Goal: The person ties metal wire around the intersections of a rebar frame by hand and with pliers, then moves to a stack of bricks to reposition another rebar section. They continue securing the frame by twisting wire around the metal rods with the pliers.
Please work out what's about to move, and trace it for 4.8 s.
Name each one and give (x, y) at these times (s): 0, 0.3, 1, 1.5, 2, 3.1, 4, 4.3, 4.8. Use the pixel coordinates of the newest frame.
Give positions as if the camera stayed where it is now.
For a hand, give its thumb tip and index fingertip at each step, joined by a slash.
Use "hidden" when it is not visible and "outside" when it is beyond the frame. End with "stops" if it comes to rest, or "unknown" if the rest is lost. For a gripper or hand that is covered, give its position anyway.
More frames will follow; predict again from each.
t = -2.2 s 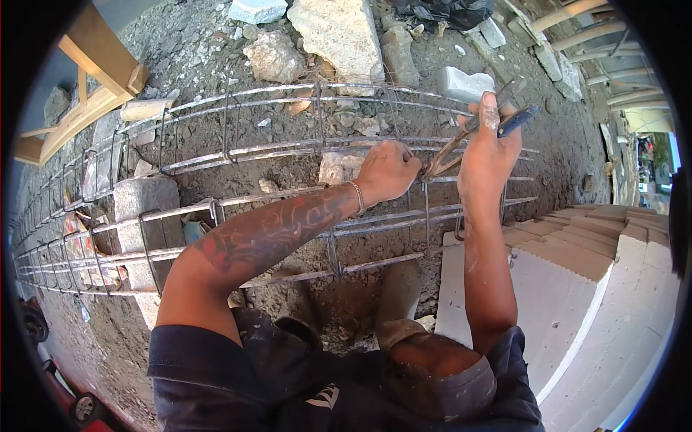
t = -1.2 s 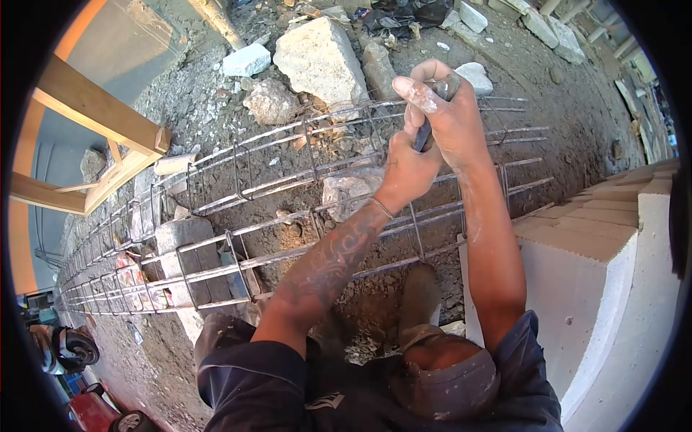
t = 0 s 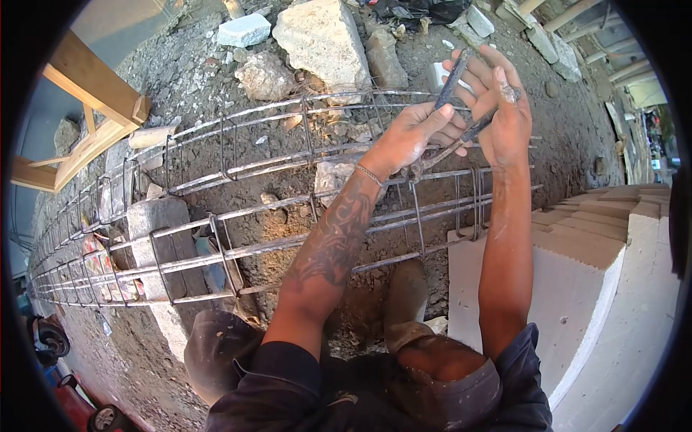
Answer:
long steel tying pliers: (449, 127) (444, 118) (464, 123) (476, 142) (488, 157) (433, 113) (443, 101) (432, 97) (452, 103)
left hand: (448, 105)/(463, 128) (446, 98)/(460, 122) (476, 140)/(455, 139) (475, 160)/(454, 151) (486, 179)/(459, 177) (442, 125)/(430, 137) (461, 123)/(452, 126) (449, 110)/(432, 118) (464, 122)/(454, 129)
right hand: (503, 66)/(478, 48) (482, 40)/(451, 47) (482, 52)/(477, 69) (540, 104)/(516, 120) (538, 133)/(529, 146) (436, 66)/(430, 84) (461, 39)/(445, 51) (424, 36)/(441, 53) (477, 40)/(460, 58)

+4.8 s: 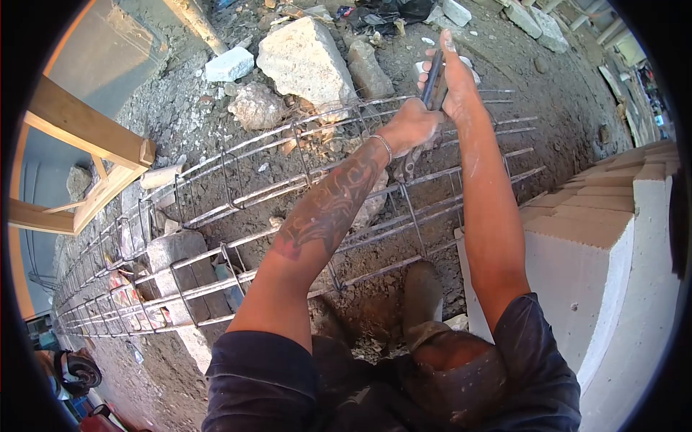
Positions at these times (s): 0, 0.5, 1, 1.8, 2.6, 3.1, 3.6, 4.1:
long steel tying pliers: (429, 103) (422, 103) (436, 96) (500, 116) (478, 138) (484, 143) stops
left hand: (445, 119)/(437, 129) (433, 110)/(415, 111) (443, 110)/(426, 116) (415, 193)/(380, 174) (456, 178)/(447, 183) (459, 140)/(472, 187) (446, 161)/(450, 172) (443, 130)/(439, 147)
right hand: (439, 34)/(428, 56) (431, 32)/(413, 47) (437, 34)/(431, 49) (524, 28)/(517, 44) (535, 62)/(503, 60) (547, 66)/(518, 58) (553, 65)/(513, 55) (539, 63)/(505, 56)

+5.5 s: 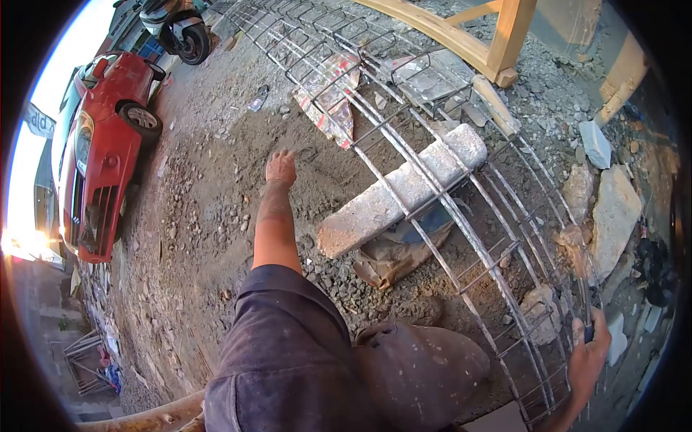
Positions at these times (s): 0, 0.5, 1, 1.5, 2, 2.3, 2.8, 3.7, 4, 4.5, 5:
long steel tying pliers: (584, 289) (526, 257) (454, 202) hidden hidden hidden (488, 189) stops
coil of tie wire: (306, 156) (305, 168) (427, 36) (663, 288) (653, 209) (643, 184) hidden hidden hidden hidden hidden
left hand: (292, 158)/(294, 144) (300, 172)/(295, 155) (446, 35)/(421, 47) unknown
right hand: (580, 322)/(588, 313) (549, 300)/(558, 278) (472, 235)/(488, 201) unknown

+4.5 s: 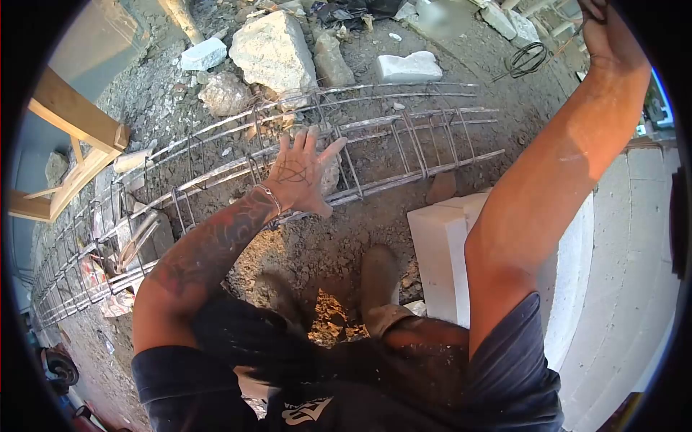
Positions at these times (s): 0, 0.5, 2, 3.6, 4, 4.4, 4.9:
long steel tying pliers: (137, 240) (137, 240) (137, 240) hidden (100, 273) (197, 287) (119, 39)
left hand: (323, 207)/(343, 137) (331, 208)/(339, 153) (334, 217)/(335, 202) unknown

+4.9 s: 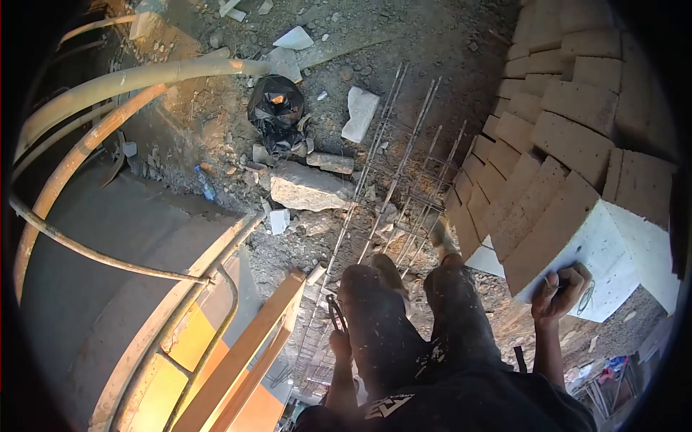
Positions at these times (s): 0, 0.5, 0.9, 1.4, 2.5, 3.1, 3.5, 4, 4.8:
long steel tying pliers: (336, 315) (273, 147) (260, 64) outside (430, 102) (473, 72) (471, 72) (466, 69) (466, 69)
square rebar stirrup: hidden hidden hidden hidden (444, 174) (467, 110) (408, 173) (370, 127) (370, 127)
square rebar stirrup: (426, 203) (426, 203) (426, 203) (426, 203) (426, 203) (426, 203) (426, 203) (426, 203) (438, 191)
left hand: (350, 326)/(344, 334) (274, 170)/(263, 174) (257, 81)/(247, 83) outside (439, 86)/(449, 91) (468, 57)/(477, 61) (471, 60)/(478, 66) (442, 145)/(451, 146) (429, 189)/(426, 182)
right hand: (555, 274)/(562, 273) (577, 273)/(572, 279) (557, 306)/(553, 310) (556, 308)/(549, 314) (440, 172)/(432, 185) (448, 118)/(456, 120) (400, 174)/(398, 173) (389, 160)/(384, 162) (417, 200)/(419, 201)

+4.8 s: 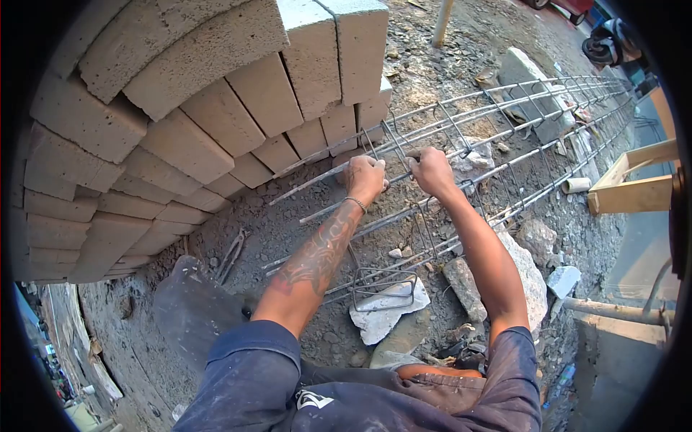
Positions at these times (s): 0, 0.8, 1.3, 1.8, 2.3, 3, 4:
square rebar stirrup: (373, 151) (343, 173) (342, 169) (329, 176) (327, 185) (327, 185) (336, 169)
left hand: (383, 162)/(381, 174) (348, 180)/(348, 193) (346, 181)/(345, 191) (319, 179)/(313, 187) (285, 193)/(275, 195) (300, 198)/(295, 193) (346, 181)/(343, 193)

